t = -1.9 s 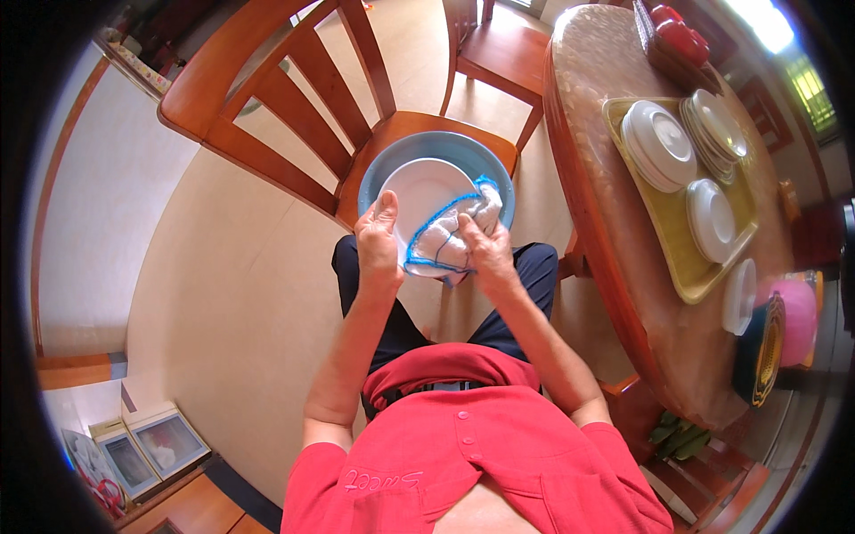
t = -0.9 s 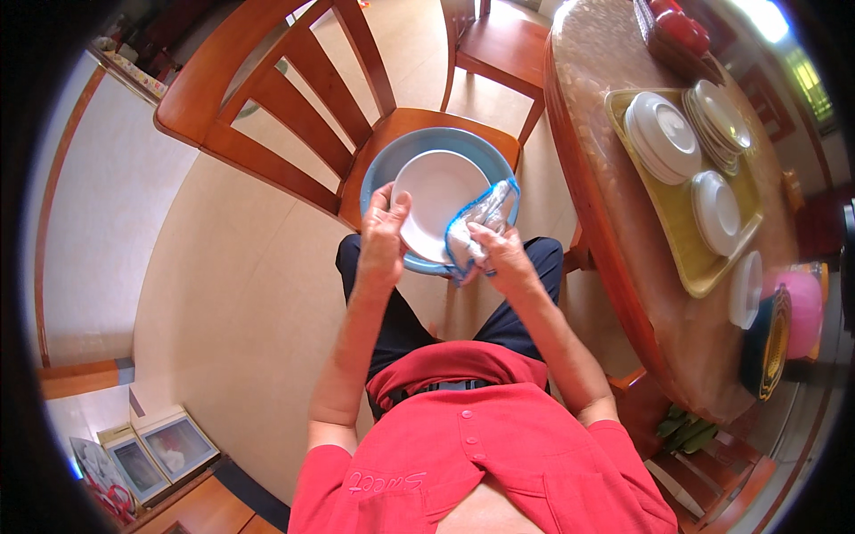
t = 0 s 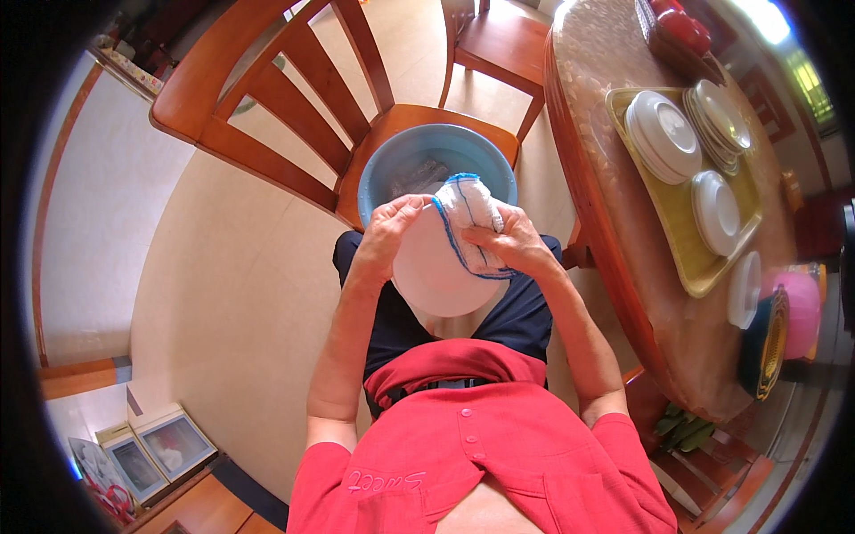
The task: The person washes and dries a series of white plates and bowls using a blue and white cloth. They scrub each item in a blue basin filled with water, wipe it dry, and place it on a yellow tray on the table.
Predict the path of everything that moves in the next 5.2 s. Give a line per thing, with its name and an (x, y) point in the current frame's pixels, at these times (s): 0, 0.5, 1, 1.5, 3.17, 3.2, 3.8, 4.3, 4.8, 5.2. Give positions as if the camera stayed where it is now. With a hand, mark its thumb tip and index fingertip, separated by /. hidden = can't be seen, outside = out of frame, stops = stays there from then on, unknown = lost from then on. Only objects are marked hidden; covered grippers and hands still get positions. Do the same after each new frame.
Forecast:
plain white plate: (448, 259) (434, 208) (452, 233) (439, 199) (444, 236) (440, 232) (461, 228) (594, 251) (669, 276) (682, 273)
white cloth with blue trim: (472, 220) (474, 229) (488, 215) (444, 229) (456, 181) (457, 180) (488, 193) (673, 296) (688, 327) (688, 327)
left hand: (414, 196)/(426, 194) (403, 194)/(402, 181) (419, 196)/(435, 196) (393, 186)/(414, 187) (430, 239)/(429, 217) (424, 235)/(424, 216) (436, 239)/(438, 218) (570, 241)/(564, 206) (662, 262)/(653, 225) (678, 260)/(667, 223)
right hand: (467, 232)/(464, 215) (467, 224)/(465, 220) (477, 220)/(485, 203) (437, 261)/(445, 224) (457, 198)/(451, 176) (460, 202)/(456, 178) (502, 209)/(513, 169) (684, 318)/(688, 302) (728, 311)/(746, 299) (730, 319)/(740, 309)

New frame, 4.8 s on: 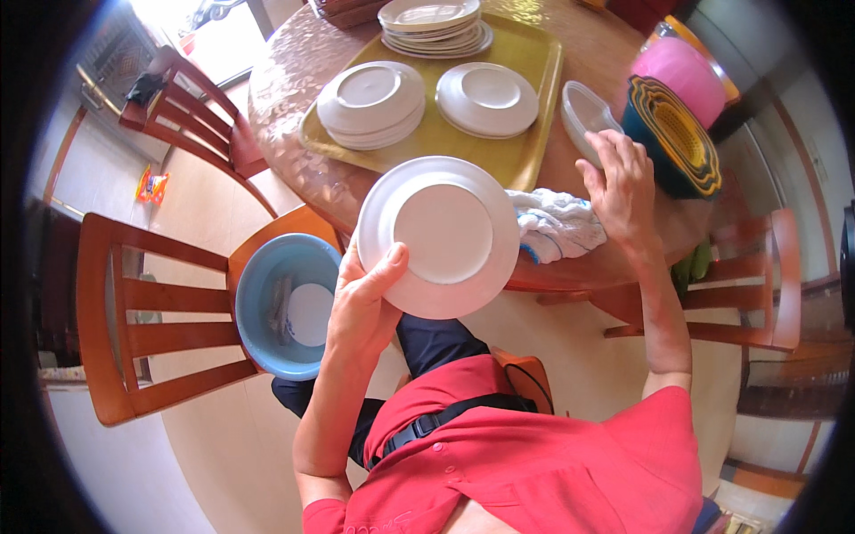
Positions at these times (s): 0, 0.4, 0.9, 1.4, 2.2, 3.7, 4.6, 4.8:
plain white plate: (438, 236) (453, 216) (381, 217) (428, 203) (459, 140) (491, 97) (488, 93) (483, 93)
clear plastic container: (589, 120) (597, 128) (584, 115) (537, 39) (526, 37) stops
left hand: (399, 247)/(389, 208) (417, 225)/(403, 189) (330, 229)/(342, 206) (386, 211)/(379, 182) (429, 137)/(424, 121) (461, 110)/(451, 110) (466, 110)/(449, 103) (441, 171)/(426, 148)
right hand: (580, 168)/(587, 140) (602, 165)/(602, 147) (613, 151)/(612, 140) (550, 54)/(548, 47) (519, 122)/(514, 102) (514, 84)/(518, 69) (513, 78)/(519, 64) (525, 76)/(530, 60)

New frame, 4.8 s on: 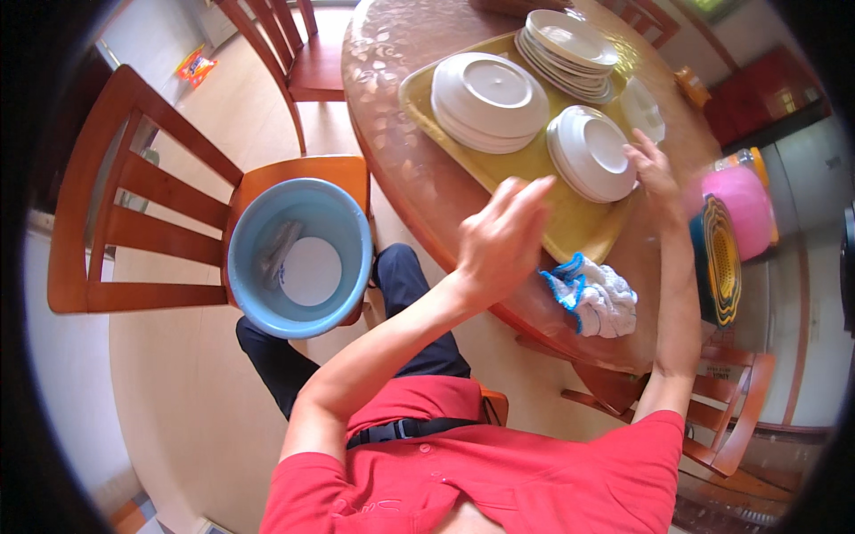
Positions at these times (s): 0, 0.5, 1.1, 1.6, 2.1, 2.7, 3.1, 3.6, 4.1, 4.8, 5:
white cloth with blue trim: (593, 296) (593, 296) (587, 275) (547, 284) (350, 300) (286, 255) (286, 277) (301, 243) (306, 232) (247, 254) (251, 262)
white plate with blue floral motif: (309, 271) (309, 271) (307, 271) (287, 266) (264, 275) (259, 304) (257, 280) (253, 294) (265, 283) (259, 318) (250, 322)
left hand: (537, 209)/(535, 180) (285, 284)/(278, 281) (300, 282)/(303, 281) (286, 280)/(282, 270) (260, 278)/(259, 270) (236, 287)/(253, 270) (232, 287)/(251, 270) (223, 295)/(239, 279) (297, 303)/(293, 277) (286, 323)/(261, 284) (278, 321)/(254, 285)
right hand: (627, 147)/(633, 132) (513, 262)/(501, 226) (585, 305)/(577, 273) (563, 307)/(548, 289) (349, 300)/(342, 283) (261, 271)/(242, 249) (270, 310)/(251, 290) (294, 252)/(296, 225) (304, 242)/(306, 210) (253, 257)/(249, 248) (261, 274)/(249, 260)

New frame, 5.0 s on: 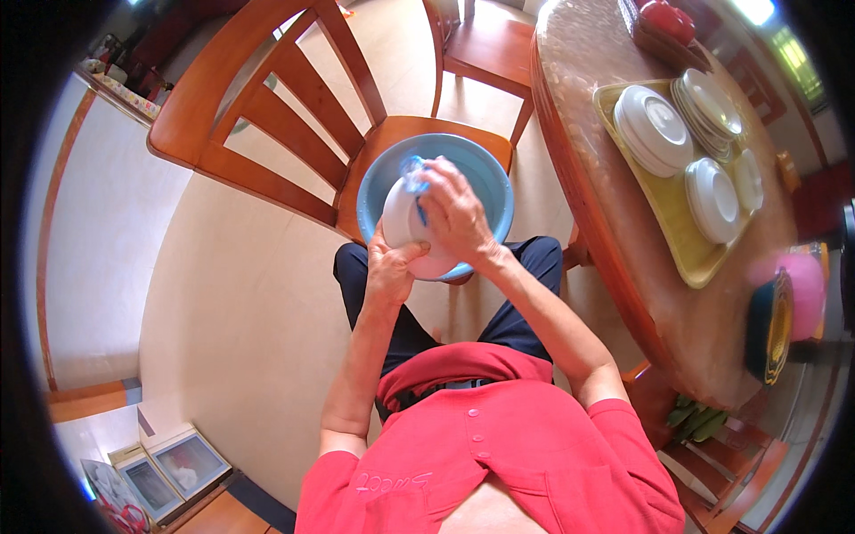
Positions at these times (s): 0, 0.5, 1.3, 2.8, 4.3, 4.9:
white cloth with blue trim: (418, 183) (419, 188) (469, 175) (485, 199) (413, 212) (394, 233)
white plate with blue floral motif: (421, 230) (397, 204) (428, 192) (431, 199) (407, 200) (437, 252)
left hand: (426, 245)/(410, 206) (386, 225)/(372, 197) (460, 236)/(443, 204) (421, 236)/(396, 192) (376, 210)/(395, 196) (417, 262)/(423, 213)
right hand: (427, 196)/(423, 179) (432, 208)/(430, 185) (470, 183)/(463, 176) (486, 175)/(477, 167) (421, 244)/(412, 226) (425, 233)/(404, 199)

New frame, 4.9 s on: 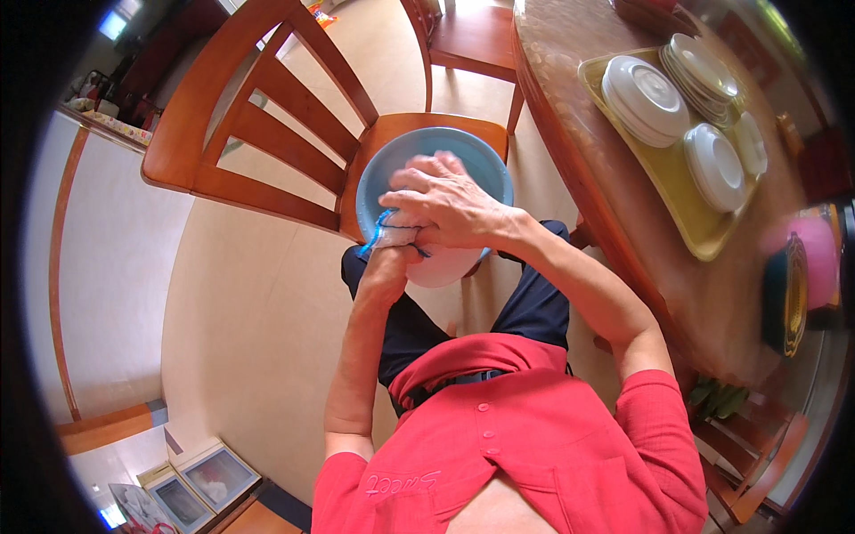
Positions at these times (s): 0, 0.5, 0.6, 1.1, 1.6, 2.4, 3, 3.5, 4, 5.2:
white cloth with blue trim: (393, 232) (443, 227) (450, 226) (462, 195) (463, 215) (437, 228) (728, 300) (736, 295) stops
white plate with blue floral motif: (438, 247) (419, 201) (421, 204) (426, 223) (432, 240) (447, 224) (531, 232) (497, 203) (473, 143) (715, 188)
left hand: (419, 258)/(421, 209) (405, 232)/(386, 200) (409, 231)/(394, 201) (396, 204)/(405, 197) (396, 203)/(407, 193) (393, 202)/(418, 199) (506, 222)/(502, 195) (471, 201)/(465, 176) (458, 174)/(464, 141) (693, 180)/(686, 171)
right hand: (423, 229)/(398, 197) (445, 201)/(446, 195) (448, 200)/(448, 194) (453, 193)/(451, 181) (455, 208)/(454, 194) (448, 250)/(439, 227) (732, 299)/(734, 273) (626, 256)/(617, 225) (529, 108)/(512, 130) (741, 213)/(739, 204)

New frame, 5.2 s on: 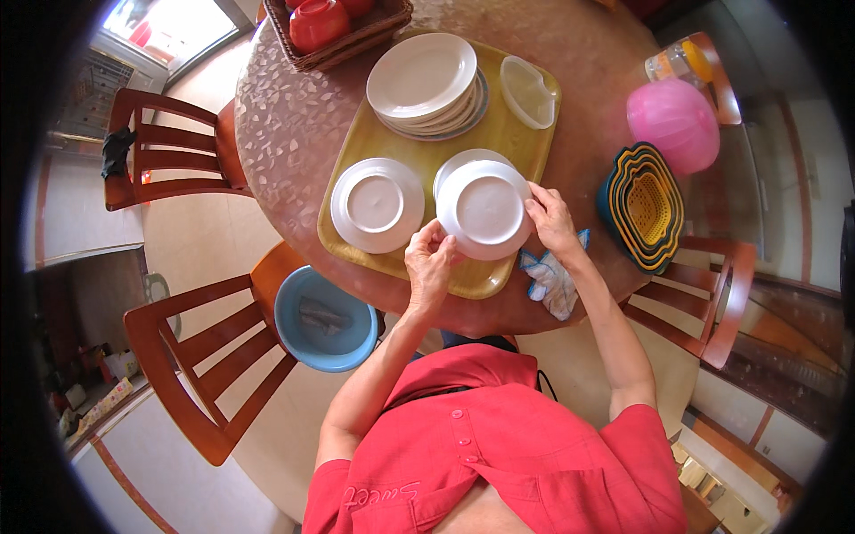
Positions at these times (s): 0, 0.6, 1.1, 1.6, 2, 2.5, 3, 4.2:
white plate with blue floral motif: (485, 210) (480, 197) stops
stack of white oval plates: (426, 84) (426, 84) (426, 84) (426, 84) (426, 84) (428, 87) (370, 99) (278, 162)
left hand: (453, 238)/(447, 223) (461, 241)/(449, 220) (464, 239)/(446, 221) (465, 238)/(440, 220) (370, 128)/(371, 130) (396, 100)/(379, 104) (343, 131)/(327, 120) (258, 193)/(256, 195)
right hand: (528, 201)/(527, 184) (518, 182)/(517, 167) (517, 181)/(516, 165) (514, 179)/(513, 164) (483, 121)/(496, 112) (465, 87)/(485, 94) (416, 88)/(429, 90) (331, 200)/(335, 175)

